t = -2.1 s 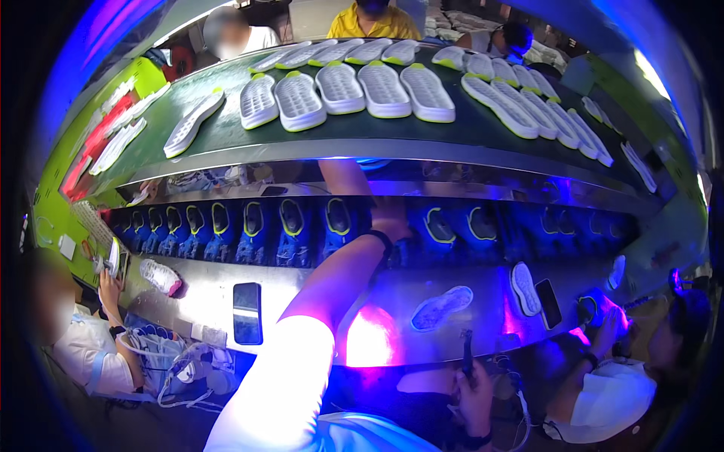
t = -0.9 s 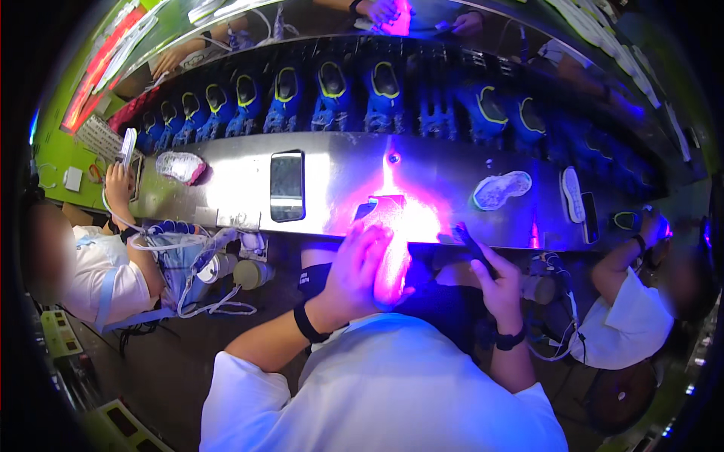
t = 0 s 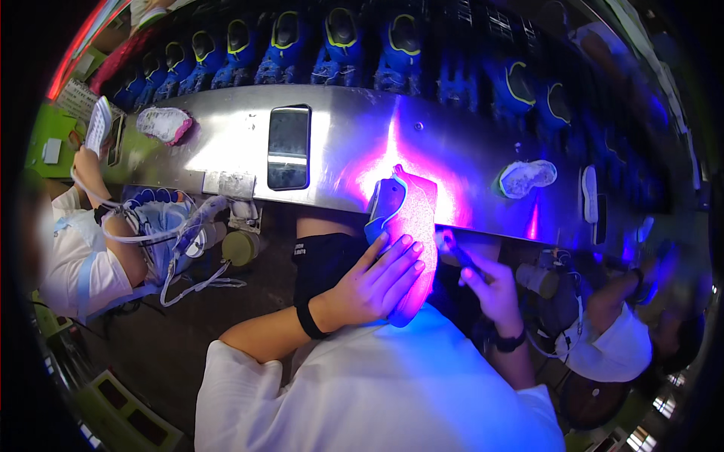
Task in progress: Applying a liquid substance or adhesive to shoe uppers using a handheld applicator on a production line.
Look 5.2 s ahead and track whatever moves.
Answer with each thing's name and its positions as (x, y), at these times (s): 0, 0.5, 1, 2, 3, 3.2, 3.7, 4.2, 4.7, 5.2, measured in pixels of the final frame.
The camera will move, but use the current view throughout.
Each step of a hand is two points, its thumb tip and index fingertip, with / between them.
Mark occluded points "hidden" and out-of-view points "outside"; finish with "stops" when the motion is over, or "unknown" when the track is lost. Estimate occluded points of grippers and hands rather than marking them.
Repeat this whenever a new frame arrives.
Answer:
black handheld glue applicator brush: (464, 258) (486, 284) (514, 300) (522, 214) (537, 272) (539, 273) (526, 313) (558, 288) (559, 268) (513, 299)
blue shoe upper with lime collar: (407, 240) (428, 247) (475, 236) (466, 178) (501, 253) (501, 248) (453, 259) (471, 262) (470, 239) (443, 290)
left hand: (399, 288)/(414, 263) (432, 291)/(451, 254) (487, 269)/(508, 222) (441, 206)/(471, 130) (524, 273)/(506, 227) (526, 260)/(505, 211) (471, 262)/(461, 215) (459, 233)/(475, 236) (442, 226)/(483, 262) (413, 248)/(465, 277)
right hand: (463, 271)/(459, 250) (483, 302)/(482, 277) (507, 318)/(508, 292) (519, 234)/(521, 208) (534, 286)/(538, 263) (536, 290)/(535, 269) (524, 330)/(527, 306) (560, 306)/(567, 278) (555, 284)/(564, 255) (497, 301)/(504, 276)

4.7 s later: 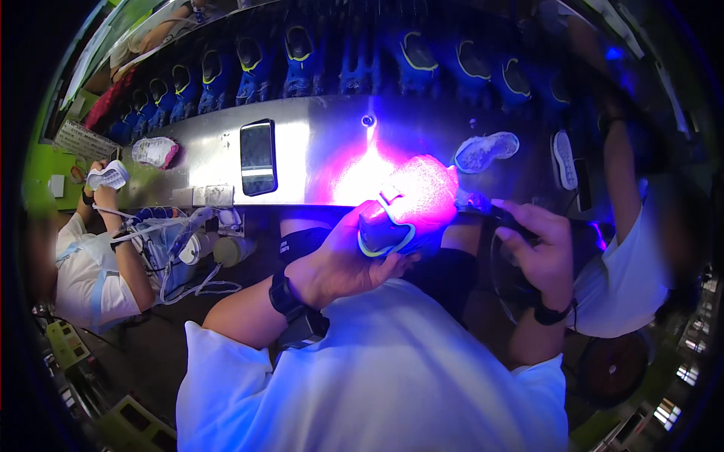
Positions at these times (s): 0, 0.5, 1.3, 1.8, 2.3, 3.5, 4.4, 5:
black handheld glue applicator brush: (498, 215) (460, 256) (537, 191) (506, 199) (506, 193) (530, 196) (414, 194) (421, 258)
blue shoe upper with lime collar: (409, 206) (369, 251) (336, 63) (352, 48) stops
blue shoe upper with lime collar: (417, 61) (417, 61) (417, 61) (417, 61) (388, 59) (376, 160) (359, 223) (358, 222)
left hand: (376, 196)/(421, 223) (336, 211)/(389, 231) (352, 47)/(318, 34) (401, 52)/(385, 12) (397, 69)/(385, 30) (425, 174)/(419, 133) (362, 268)/(367, 234) (358, 270)/(367, 238)
right hand: (499, 233)/(497, 200) (445, 260)/(445, 234) (529, 219)/(535, 190) (501, 221)/(505, 203) (500, 218)/(505, 198) (522, 217)/(529, 195) (419, 204)/(419, 186) (421, 270)/(418, 247)

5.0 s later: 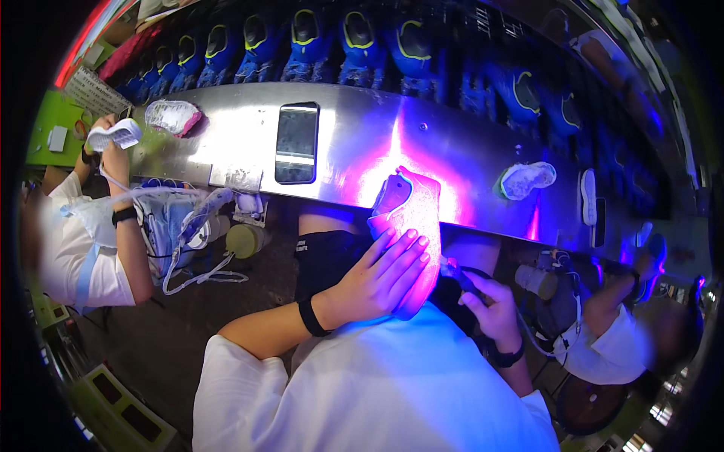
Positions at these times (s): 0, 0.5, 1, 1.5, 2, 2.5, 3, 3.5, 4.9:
black handheld glue applicator brush: (464, 280) (493, 272) (516, 295) (555, 244) (538, 214) (568, 229) (555, 264) (554, 282) (545, 277)
blue shoe upper with lime collar: (409, 237) (420, 232) (445, 218) (467, 196) (467, 188) (466, 227) (458, 240) (445, 229) (460, 236)
left hand: (404, 288)/(420, 258) (445, 288)/(463, 243) (491, 264)/(507, 216) (527, 232)/(527, 163) (466, 214)/(493, 135) (503, 297)/(519, 217) (539, 271)/(504, 229) (525, 242)/(505, 201) (461, 240)/(509, 285)
right hand: (463, 293)/(462, 268) (490, 293)/(488, 268) (509, 312)/(508, 285) (550, 266)/(559, 241) (536, 231)/(537, 207) (563, 255)/(566, 225) (547, 279)/(549, 255) (551, 298)/(549, 274) (536, 290)/(543, 266)

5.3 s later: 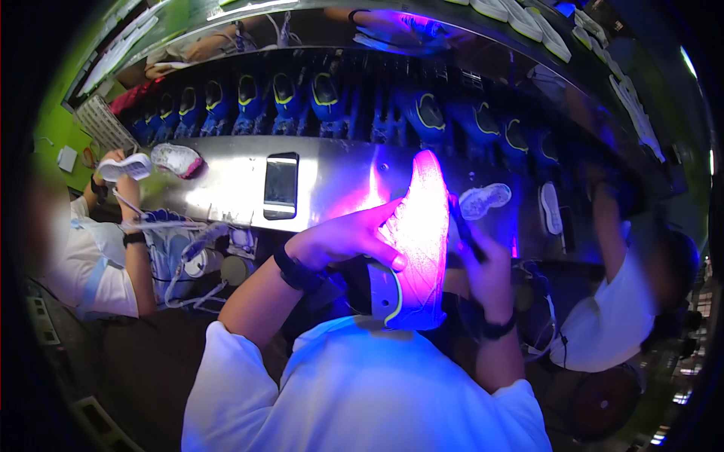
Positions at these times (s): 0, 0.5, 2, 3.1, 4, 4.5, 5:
black handheld glue applicator brush: (465, 229) (507, 246) (522, 243) (414, 225) (426, 221) (410, 222) (396, 254)
blue shoe upper with lime collar: (414, 243) (391, 129) (360, 98) stops
blue shoe upper with lime collar: (429, 119) (429, 119) (423, 203) (365, 250) (387, 221) (357, 230) (352, 245)
left hand: (403, 260)/(423, 211) (402, 119)/(376, 109) (423, 225)/(455, 197) (378, 292)/(370, 255) (424, 278)/(421, 240) (387, 279)/(378, 239) (351, 282)/(355, 250)
right hand: (460, 245)/(465, 221) (499, 265)/(502, 245) (512, 256)/(518, 243) (418, 238)/(419, 219) (431, 236)/(429, 221) (410, 233)/(408, 215) (395, 266)/(394, 247)

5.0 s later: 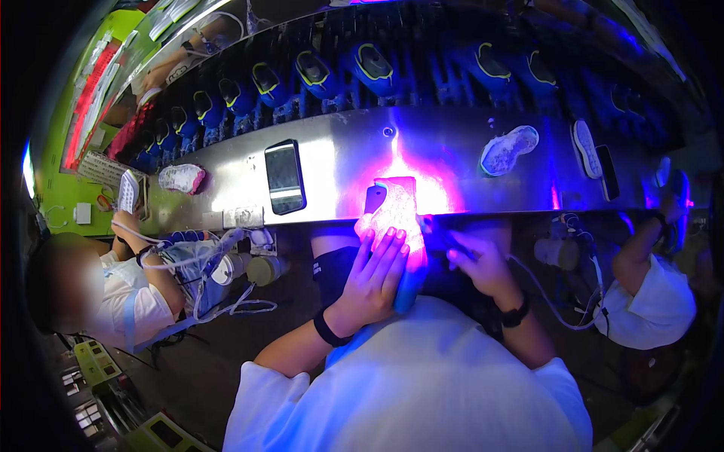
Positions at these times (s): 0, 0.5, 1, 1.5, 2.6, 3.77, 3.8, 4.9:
black handheld glue applicator brush: (448, 241) (476, 265) (492, 279) (515, 245) (494, 213) (516, 255) (514, 254) (509, 234)
blue shoe upper with lime collar: (398, 235) (412, 237) (433, 237) (445, 204) (433, 232) (442, 230) (440, 230) (431, 235)
left hand: (404, 281)/(404, 248) (431, 283)/(427, 243) (463, 279)/(460, 231) (479, 224)/(466, 168) (429, 285)/(429, 198) (442, 227)/(425, 196) (440, 227)/(424, 197) (393, 227)/(442, 257)
right hand: (448, 254)/(444, 232) (477, 280)/(471, 259) (492, 300)/(486, 274) (508, 263)/(513, 239) (495, 239)/(492, 203) (518, 277)/(511, 253) (517, 273)/(510, 249) (510, 252)/(501, 221)

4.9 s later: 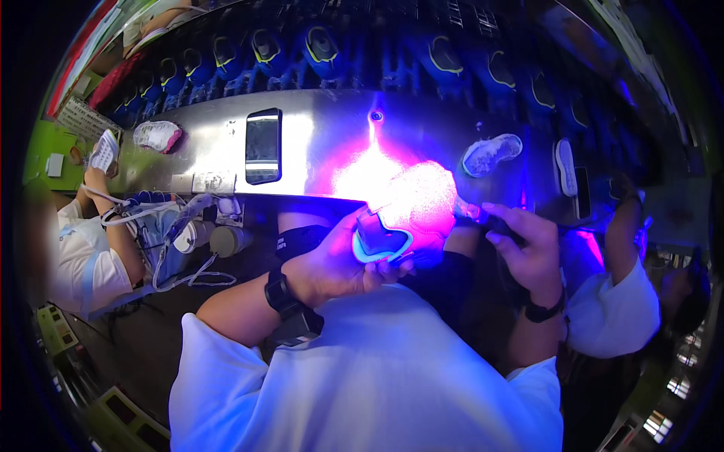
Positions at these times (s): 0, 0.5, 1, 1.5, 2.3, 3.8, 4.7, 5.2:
black handheld glue applicator brush: (493, 221) (465, 181) (449, 251) (516, 214) (520, 204) (514, 221) (442, 215) (457, 250)
blue shoe upper with lime collar: (407, 215) (383, 233) (385, 167) (376, 29) (403, 50) stops
blue shoe upper with lime collar: (446, 62) (446, 62) (446, 62) (446, 62) (432, 52) (405, 175) (388, 226) (396, 224)
left hand: (369, 200)/(420, 237) (370, 241)/(401, 197) (378, 197)/(376, 121) (395, 23)/(376, 19) (438, 33)/(424, 30) (428, 201)/(429, 136) (386, 269)/(400, 241) (408, 272)/(415, 232)
right hand: (491, 240)/(486, 206) (464, 202)/(464, 178) (445, 269)/(448, 239) (507, 240)/(509, 223) (511, 223)/(517, 208) (508, 237)/(510, 216) (443, 231)/(442, 209) (458, 268)/(453, 244)

